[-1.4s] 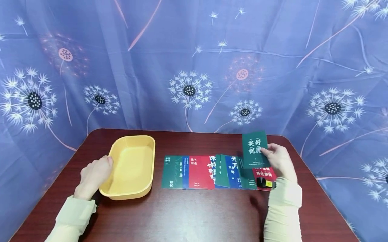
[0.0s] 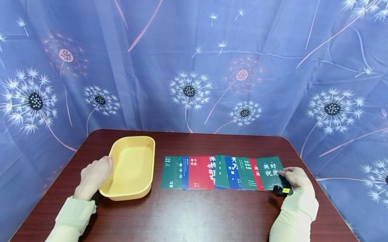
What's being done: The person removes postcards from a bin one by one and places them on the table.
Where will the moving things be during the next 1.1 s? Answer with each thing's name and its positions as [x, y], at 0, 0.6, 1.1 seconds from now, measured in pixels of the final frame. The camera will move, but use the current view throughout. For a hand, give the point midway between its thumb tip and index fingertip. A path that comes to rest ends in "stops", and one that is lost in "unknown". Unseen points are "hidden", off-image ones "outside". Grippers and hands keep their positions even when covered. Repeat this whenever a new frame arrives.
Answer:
right hand: [283, 171] [289, 167] [285, 163]

